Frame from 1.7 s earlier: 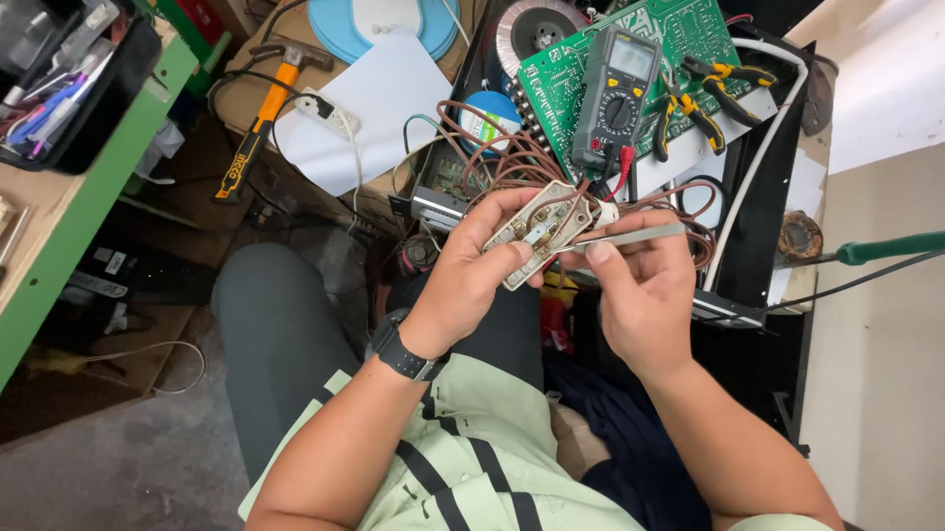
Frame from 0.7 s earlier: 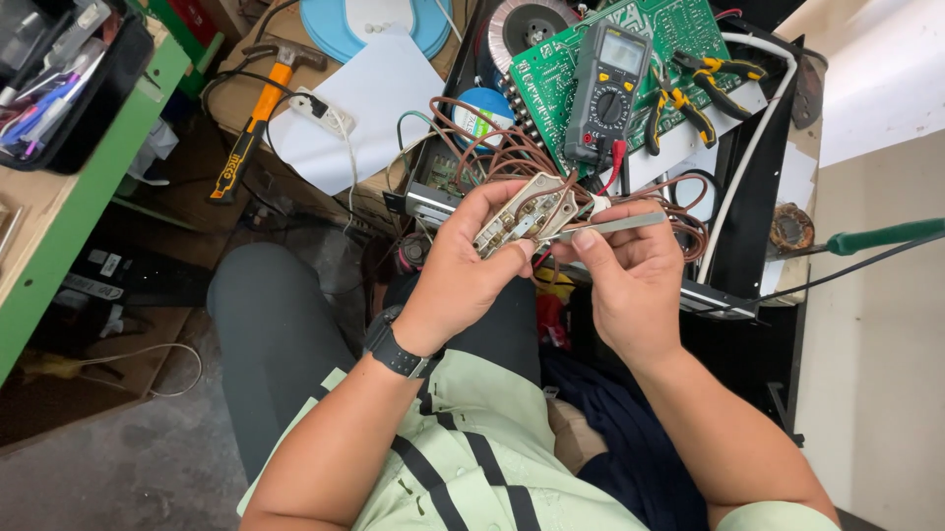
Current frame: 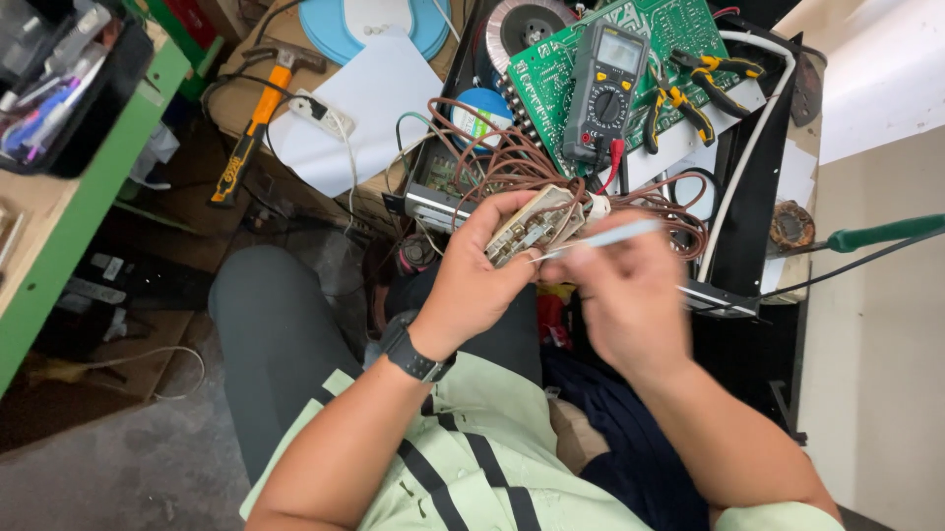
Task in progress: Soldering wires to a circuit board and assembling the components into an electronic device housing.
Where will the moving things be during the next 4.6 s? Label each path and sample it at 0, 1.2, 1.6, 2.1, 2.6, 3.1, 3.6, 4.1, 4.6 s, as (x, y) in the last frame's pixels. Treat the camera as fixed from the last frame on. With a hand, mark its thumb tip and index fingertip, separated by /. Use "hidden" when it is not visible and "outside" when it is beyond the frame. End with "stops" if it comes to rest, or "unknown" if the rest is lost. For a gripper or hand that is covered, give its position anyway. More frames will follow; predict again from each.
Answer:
open white electrical socket: (534, 226) (530, 219) (537, 224) (527, 222) (525, 231) (524, 224) (519, 221) (520, 222) (517, 214)
metal tweezers: (598, 240) (605, 218) (614, 221) (605, 217) (593, 251) (581, 281) (586, 274) (596, 259) (589, 240)
right hand: (575, 246)/(593, 232) (579, 224)/(588, 214) (580, 231)/(589, 219) (572, 233)/(577, 219) (569, 256)/(575, 244) (562, 267)/(552, 263) (558, 259)/(560, 257) (569, 252)/(580, 249) (567, 244)/(579, 234)

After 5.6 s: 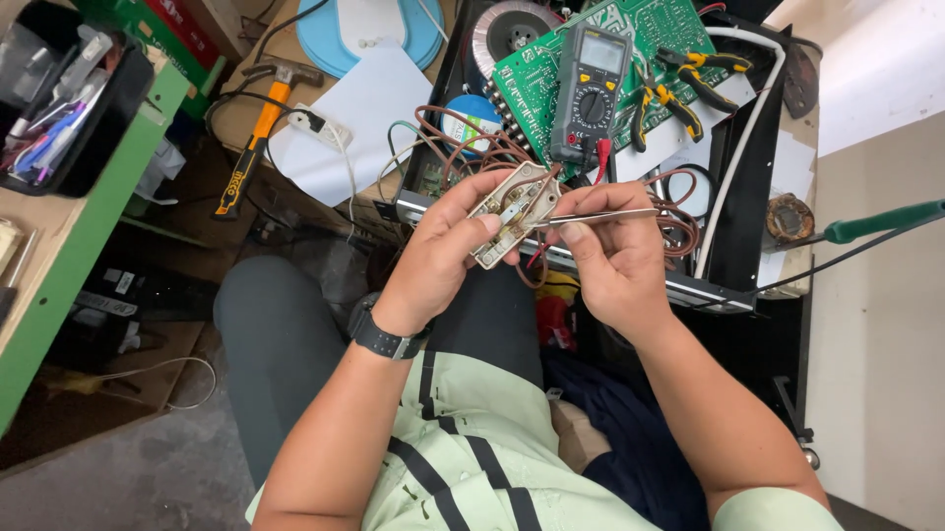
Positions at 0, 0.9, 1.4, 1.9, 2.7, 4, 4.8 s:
open white electrical socket: (514, 212) (517, 217) (515, 218) (517, 215) (511, 213) (472, 209) (487, 208)
bundle of brown cable: (565, 180) (565, 180) (565, 180) (565, 180) (565, 180) (565, 180) (580, 213)
left hand: (498, 218)/(518, 174) (506, 231)/(513, 178) (512, 225)/(516, 184) (507, 219)/(519, 183) (505, 225)/(510, 178) (459, 248)/(468, 177) (494, 236)/(474, 173)
right hand: (569, 224)/(583, 210) (561, 228)/(576, 218) (562, 230)/(571, 222) (572, 225)/(585, 212) (589, 211)/(602, 200) (662, 116)/(661, 105) (576, 228)/(555, 172)

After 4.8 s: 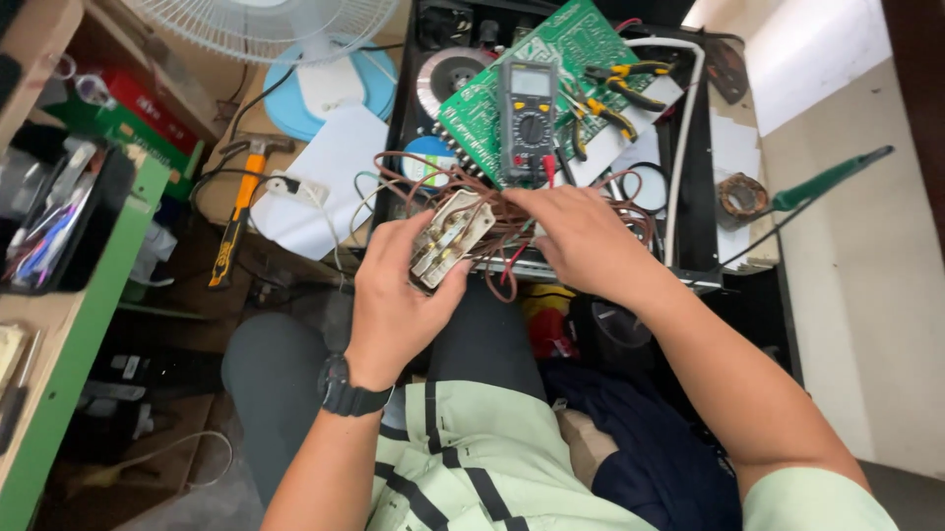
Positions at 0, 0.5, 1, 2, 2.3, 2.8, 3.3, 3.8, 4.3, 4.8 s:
open white electrical socket: (450, 237) (429, 228) (458, 228) (445, 238) stops
bundle of brown cable: (524, 229) (517, 136) (466, 99) (471, 86) stops
small coil of solder wire: hidden hidden hidden hidden hidden hidden (619, 236) (617, 230) (635, 243) (638, 257)
left hand: (462, 262)/(432, 209) (442, 255)/(405, 206) (479, 253)/(434, 219) (507, 290)/(510, 283) (582, 294)/(548, 305) (589, 285)/(559, 301) (616, 226)/(595, 189) (592, 200)/(604, 199) (624, 234)/(629, 254) (633, 246)/(648, 249)
right hand: (542, 241)/(511, 195) (577, 151)/(481, 121) (494, 95)/(429, 84) (673, 205)/(658, 191) (643, 215)/(640, 216) (611, 229)/(614, 233) (635, 249)/(634, 255) (741, 230)/(731, 229) (670, 255)/(663, 250) (679, 270)/(671, 263)

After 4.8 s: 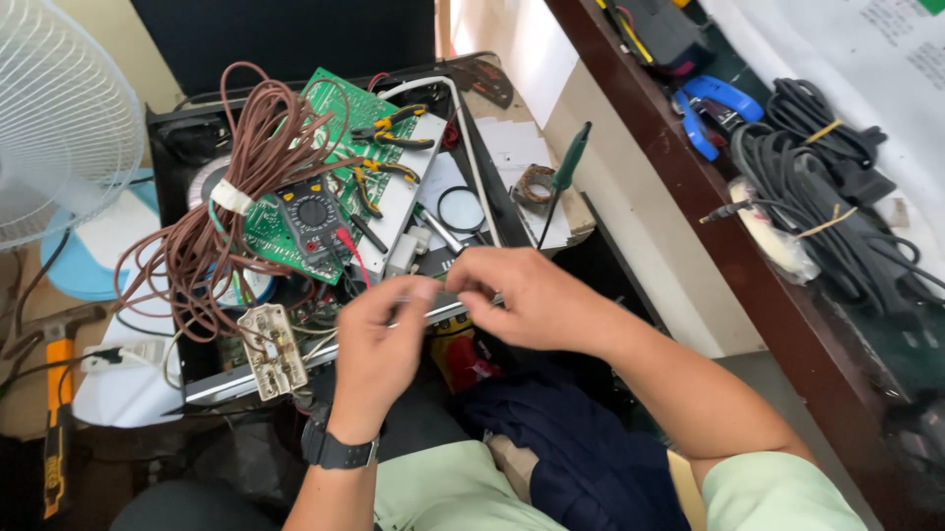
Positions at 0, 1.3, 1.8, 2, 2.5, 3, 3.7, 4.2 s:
green soldering iron: (567, 170) (567, 170) (567, 170) (567, 170) (567, 170) (576, 163) (569, 153) (493, 182)
small coil of solder wire: (431, 294) hidden hidden hidden hidden (235, 363) (212, 389) (177, 417)
left hand: (424, 286)/(438, 282) (61, 296)/(63, 279) (144, 268)/(128, 249) (133, 272)/(129, 255) (5, 430)/(24, 399) (251, 382)/(260, 336) (263, 362)/(242, 373) (201, 379)/(201, 374)

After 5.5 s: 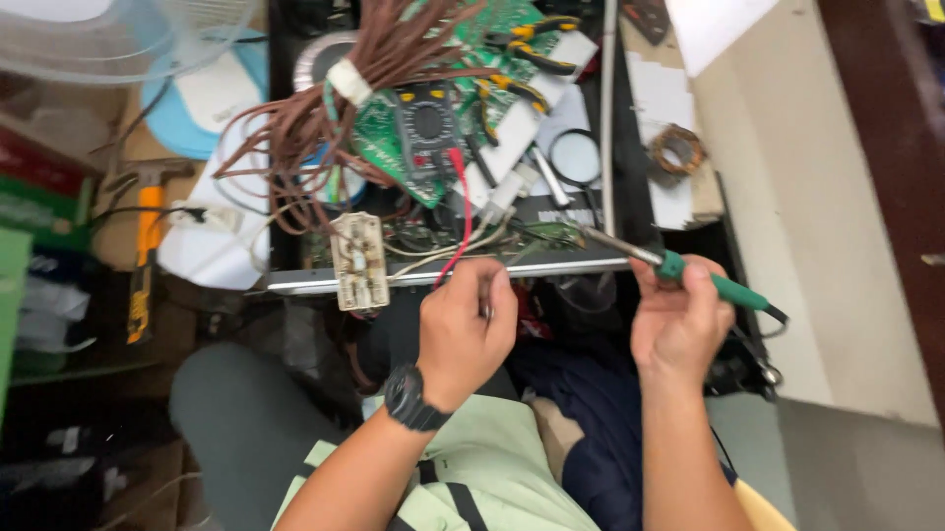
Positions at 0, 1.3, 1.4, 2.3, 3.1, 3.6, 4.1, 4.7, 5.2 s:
green soldering iron: (682, 270) (523, 285) (526, 284) (519, 279) stops
small coil of solder wire: (484, 299) (352, 330) (352, 330) (348, 325) (347, 322) stops
left hand: (499, 282)/(501, 275) (355, 296)/(356, 315) (355, 294)/(356, 314) (352, 293)/(351, 311) stops
right hand: (694, 268)/(686, 270) (518, 281)/(518, 269) (518, 280)/(518, 268) (515, 276)/(516, 264) (516, 274)/(517, 262) stops

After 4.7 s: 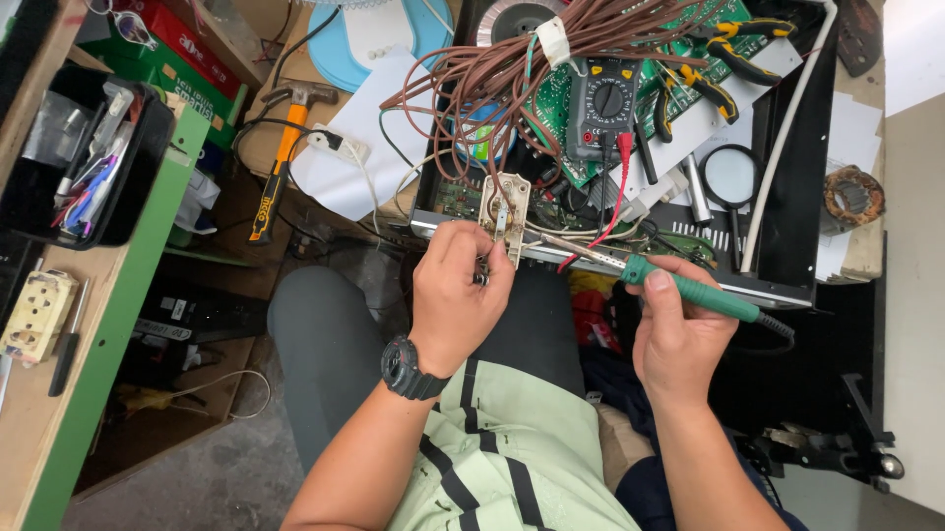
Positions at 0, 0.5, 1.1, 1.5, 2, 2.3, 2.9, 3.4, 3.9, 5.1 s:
right hand: (652, 270)/(653, 257) (652, 270)/(653, 255) (653, 270)/(655, 256) (654, 270)/(656, 255) (653, 269)/(655, 254) (654, 268)/(654, 253) (653, 268)/(654, 254) (657, 266)/(657, 253) (659, 262)/(659, 250) (655, 250)/(654, 239)

